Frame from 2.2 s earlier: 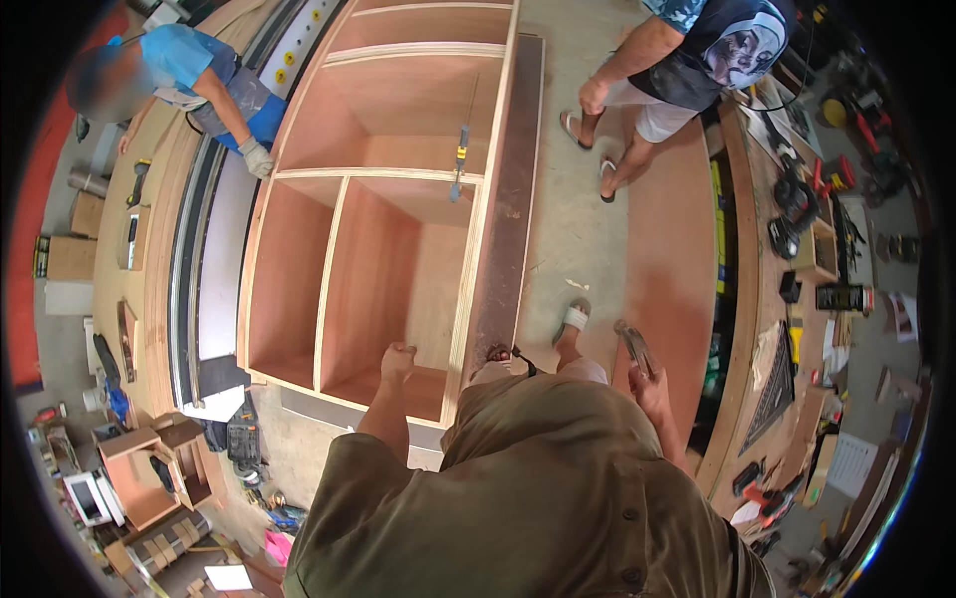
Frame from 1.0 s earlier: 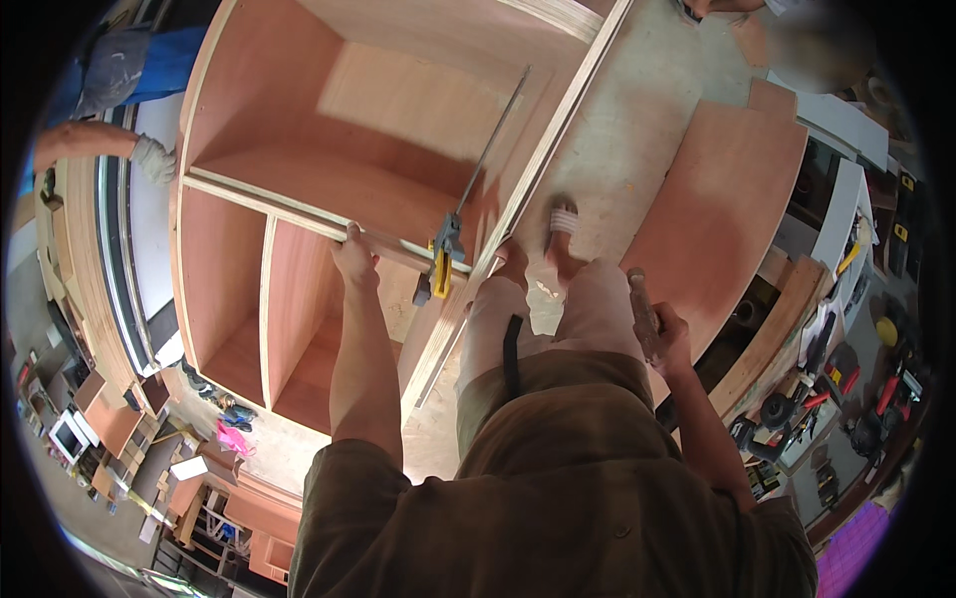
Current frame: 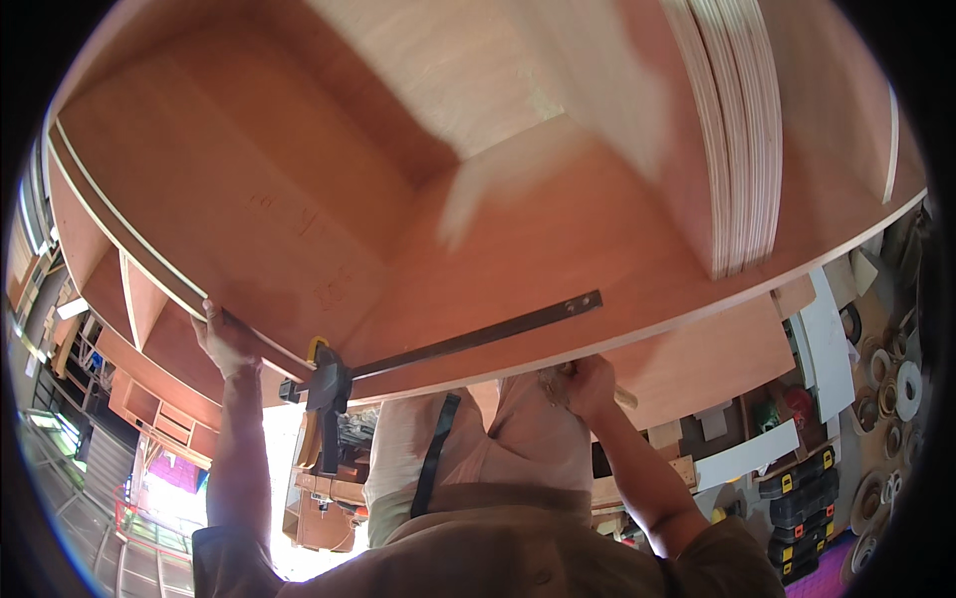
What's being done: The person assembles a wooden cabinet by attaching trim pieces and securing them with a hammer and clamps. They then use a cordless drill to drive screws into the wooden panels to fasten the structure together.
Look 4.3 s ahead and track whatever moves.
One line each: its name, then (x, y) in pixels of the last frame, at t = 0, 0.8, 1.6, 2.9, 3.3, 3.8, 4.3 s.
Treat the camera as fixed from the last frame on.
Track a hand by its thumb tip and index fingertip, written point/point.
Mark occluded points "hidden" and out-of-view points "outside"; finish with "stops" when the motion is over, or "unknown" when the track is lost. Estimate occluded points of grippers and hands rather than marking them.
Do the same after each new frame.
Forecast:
claw hammer with wooden handle: (575, 384) (577, 385) (585, 403) (173, 325) (321, 108) (328, 16) (304, 31)
left hand: (206, 299)/(208, 286) (211, 305)/(207, 293) (245, 268)/(240, 263) (144, 175)/(157, 184) (148, 182)/(159, 193) (154, 193)/(159, 207) (151, 200)/(156, 211)
right hand: (557, 370)/(564, 355) (559, 372)/(567, 361) (574, 415)/(586, 406) (162, 321)/(167, 302) (306, 122)/(318, 122) (321, 37)/(329, 34) (294, 38)/(302, 35)

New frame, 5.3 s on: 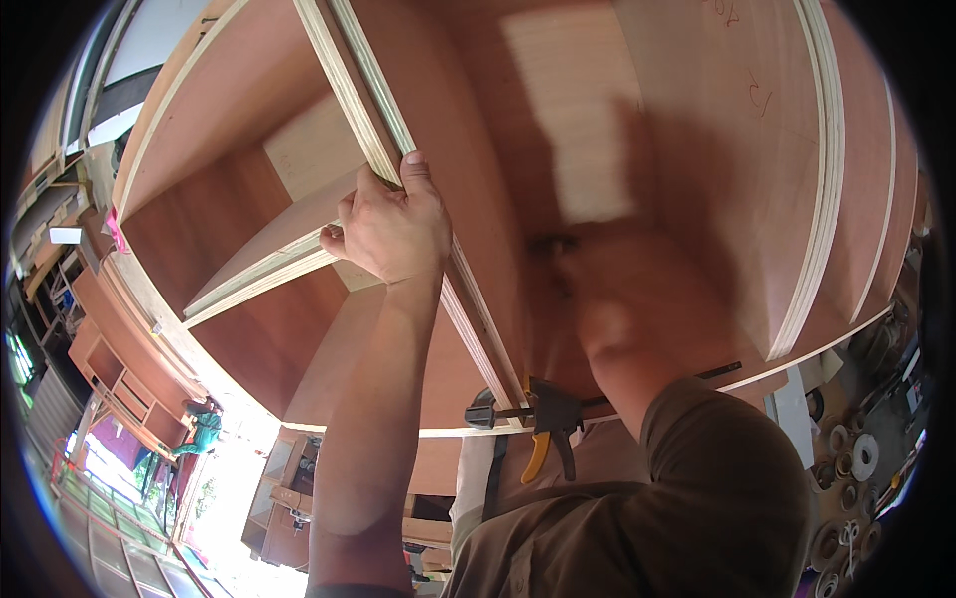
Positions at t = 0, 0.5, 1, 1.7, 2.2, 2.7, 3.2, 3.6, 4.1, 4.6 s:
claw hammer with wooden handle: hidden hidden (515, 54) (495, 73) (513, 66) (513, 79) (797, 83) (797, 47) (809, 42) (809, 42)
left hand: (414, 157)/(395, 185) (410, 159)/(393, 185) (422, 165)/(399, 182) (418, 169)/(400, 183) (418, 162)/(401, 185) (439, 153)/(392, 177) (432, 156)/(384, 172) (435, 154)/(379, 167) (437, 140)/(394, 159) (445, 143)/(403, 162)

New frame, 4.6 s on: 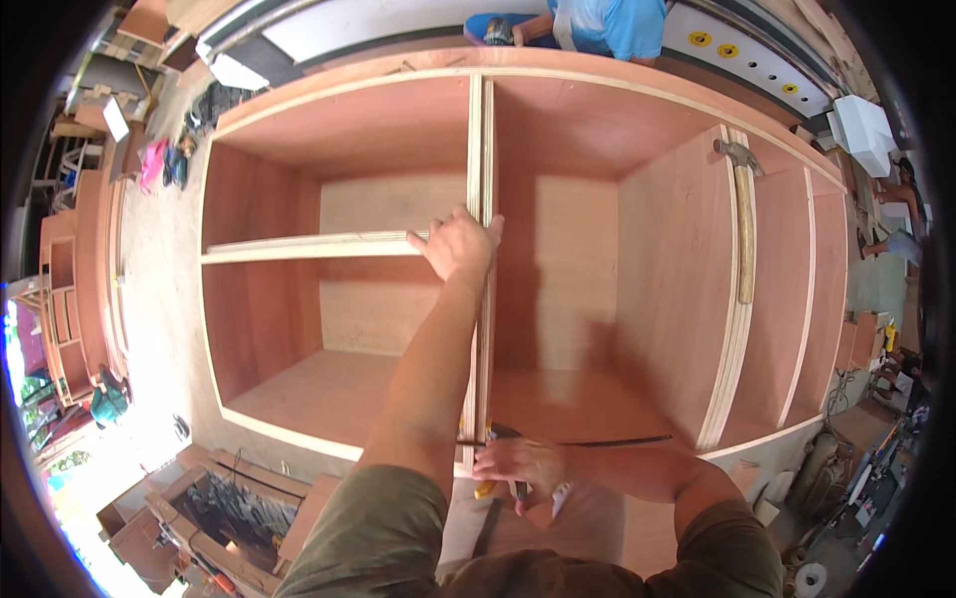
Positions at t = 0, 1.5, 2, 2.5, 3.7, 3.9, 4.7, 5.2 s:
claw hammer with wooden handle: (745, 214) (745, 214) (745, 214) (745, 214) (745, 214) (745, 214) (727, 216) (564, 220)
gray and yellow bar clamp: (505, 447) (522, 125) (512, 106) (510, 108) (508, 99) (504, 101) (519, 103) (519, 103)
left hand: (497, 220)/(464, 224) (501, 178)/(469, 184) (500, 181)/(470, 190) (501, 185)/(470, 193) (498, 187)/(464, 194) (492, 188)/(454, 194) (488, 174)/(450, 178) (485, 161)/(450, 156)
right hand: (521, 515)/(480, 475) (529, 160)/(508, 123) (520, 141)/(501, 110) (522, 135)/(492, 111) (509, 109)/(510, 112) (499, 109)/(494, 116) (722, 260)/(733, 264) (547, 233)/(552, 236)

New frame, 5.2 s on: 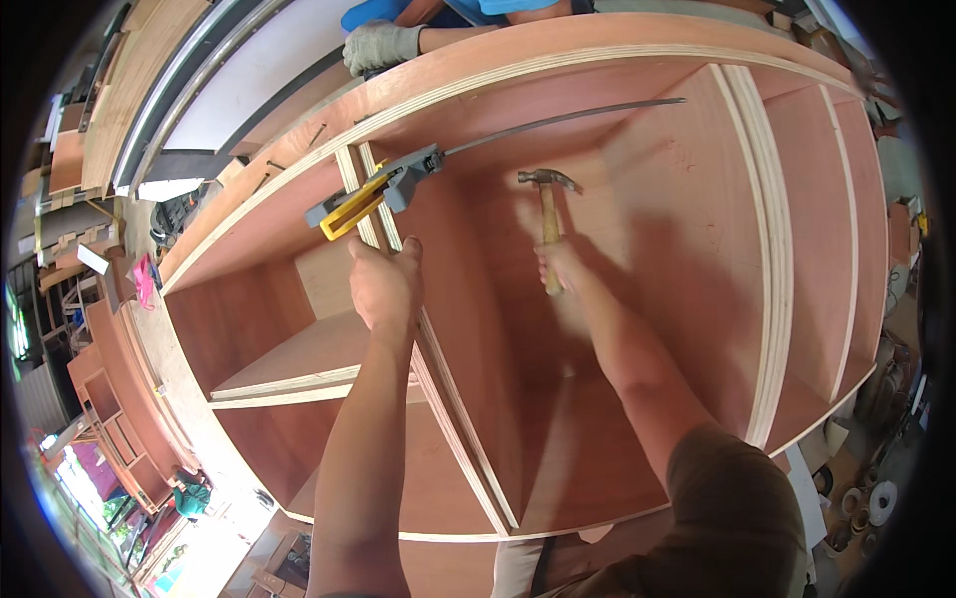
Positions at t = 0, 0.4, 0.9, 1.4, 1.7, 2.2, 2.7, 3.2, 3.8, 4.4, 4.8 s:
claw hammer with wooden handle: (550, 221) (492, 224) (487, 218) (490, 220) (490, 219) (488, 215) (490, 216) (482, 214) (502, 210) (513, 197) (501, 181)
right hand: (533, 251)/(541, 250) (484, 232)/(489, 233) (476, 226)/(481, 226) (488, 224)/(493, 224) (485, 226)/(490, 226) (480, 225)/(486, 225) (489, 231)/(493, 230) (473, 221)/(476, 220) (509, 230)/(507, 230) (564, 189)/(557, 181) (532, 170)/(528, 160)

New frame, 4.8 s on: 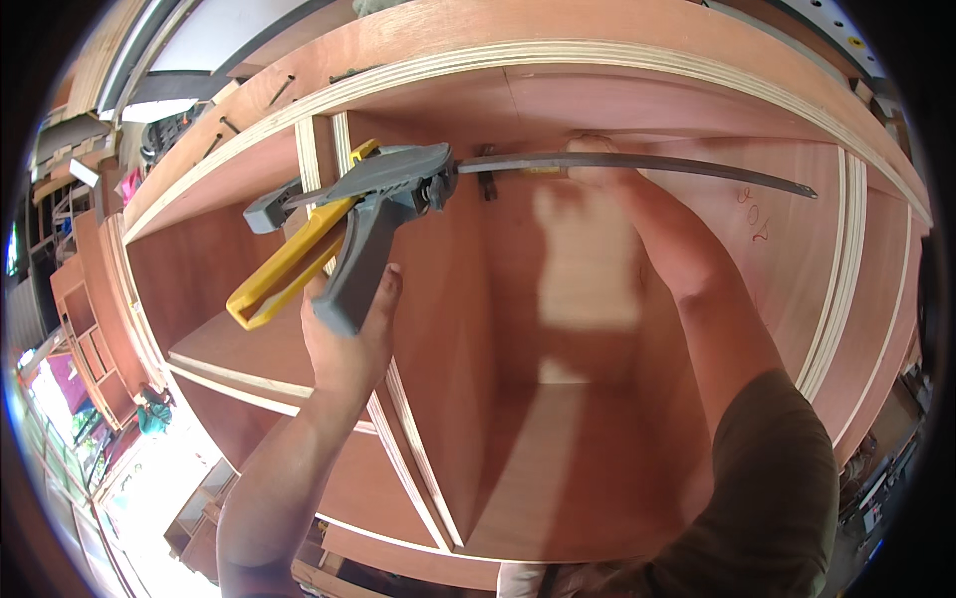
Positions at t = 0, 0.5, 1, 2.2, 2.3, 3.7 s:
claw hammer with wooden handle: (532, 169) (538, 172) (563, 184) (532, 181) stops
left hand: (393, 268)/(351, 250) (389, 281)/(357, 273) (383, 257)/(335, 260) (387, 262)/(340, 269) (386, 263)/(339, 270) (386, 261)/(345, 265)
right hand: (571, 167)/(569, 153) (567, 172)/(565, 158) (605, 190)/(595, 184) (577, 186)/(560, 174) stops

